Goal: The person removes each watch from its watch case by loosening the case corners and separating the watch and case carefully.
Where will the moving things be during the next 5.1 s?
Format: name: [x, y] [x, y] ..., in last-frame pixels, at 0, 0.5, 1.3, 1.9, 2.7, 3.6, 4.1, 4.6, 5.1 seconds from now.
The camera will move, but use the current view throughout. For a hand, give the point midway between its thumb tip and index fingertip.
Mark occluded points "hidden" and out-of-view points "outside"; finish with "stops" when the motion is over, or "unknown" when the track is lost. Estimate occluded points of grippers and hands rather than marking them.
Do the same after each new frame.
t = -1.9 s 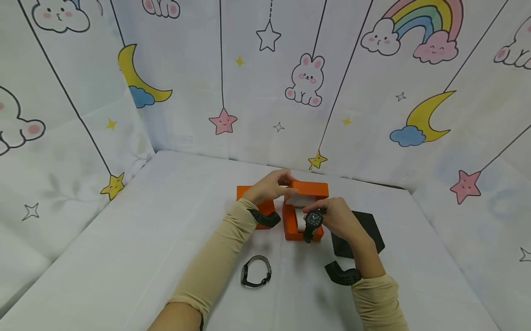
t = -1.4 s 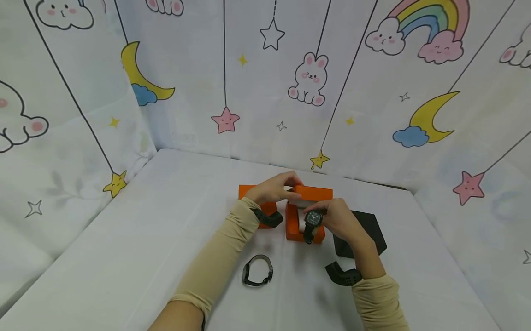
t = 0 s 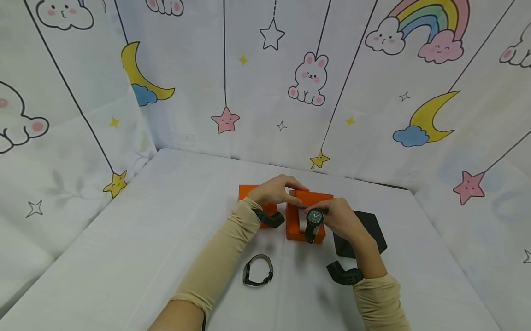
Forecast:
black round-faced watch: [314, 222] [314, 223] [314, 223] [311, 224] [311, 224] [303, 221] [305, 215] [302, 205] [309, 219]
left hand: [307, 198] [307, 200] [306, 204] [306, 209] [302, 219] [314, 220] [316, 216] [310, 204] [318, 217]
right hand: [309, 214] [308, 215] [312, 217] [311, 218] [311, 218] [317, 223] [320, 218] [306, 205] [312, 226]

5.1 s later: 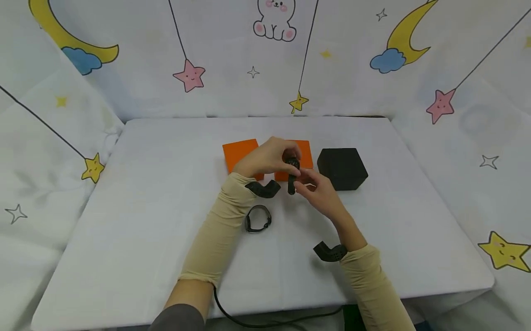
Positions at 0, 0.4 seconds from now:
black round-faced watch: [293, 172] [297, 188]
left hand: [302, 169] [305, 181]
right hand: [297, 178] [301, 193]

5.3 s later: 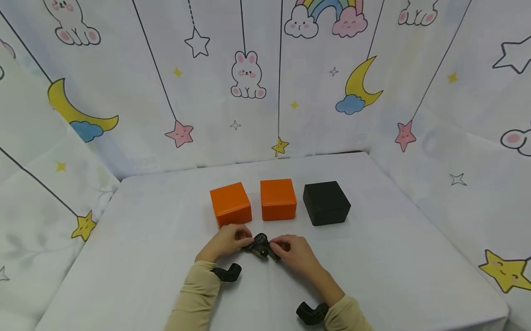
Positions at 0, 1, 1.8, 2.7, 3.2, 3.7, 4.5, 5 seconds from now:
slim black strap watch: [253, 248] [251, 243] [243, 237] [235, 227] stops
left hand: [254, 241] [254, 230] [256, 218] [329, 198] [325, 202] [319, 197] [317, 191] [317, 184]
right hand: [271, 246] [319, 207] [338, 195] [342, 204] [336, 207] stops

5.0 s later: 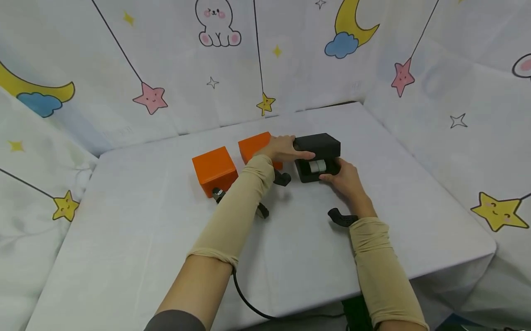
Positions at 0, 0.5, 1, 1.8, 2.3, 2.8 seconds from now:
left hand: [305, 145] [303, 139] [304, 137] [303, 123] [299, 119] [298, 130]

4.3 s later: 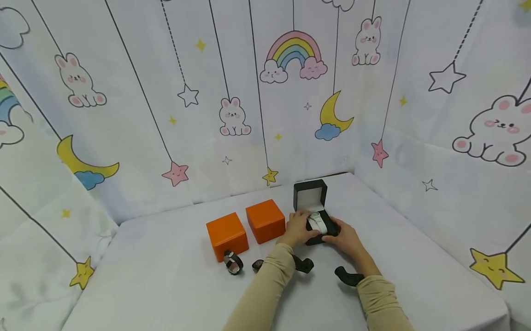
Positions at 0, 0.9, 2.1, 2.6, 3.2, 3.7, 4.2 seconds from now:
mint green watch on white cushion: [317, 222] [315, 222] [308, 220] [312, 227] [313, 229] stops
left hand: [317, 222] [318, 221] [309, 218] [313, 224] [311, 226] [312, 229] [311, 231]
right hand: [328, 227] [325, 227] [327, 216] [322, 221] [320, 224] [320, 226] [320, 229]

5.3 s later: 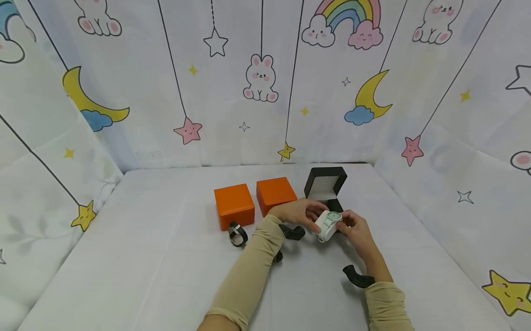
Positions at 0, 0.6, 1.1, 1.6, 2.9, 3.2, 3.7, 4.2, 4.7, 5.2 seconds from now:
mint green watch on white cushion: [329, 224] [328, 223] [328, 201] [331, 199] [336, 199] [336, 200] [330, 198] [325, 209] [325, 214] [327, 201]
left hand: [327, 222] [328, 222] [325, 200] [329, 198] [334, 201] [334, 202] [327, 198] [323, 205] [323, 210] [324, 198]
right hand: [338, 221] [339, 221] [341, 206] [335, 208] [346, 208] [345, 208] [339, 204] [333, 208] [333, 215] [340, 203]

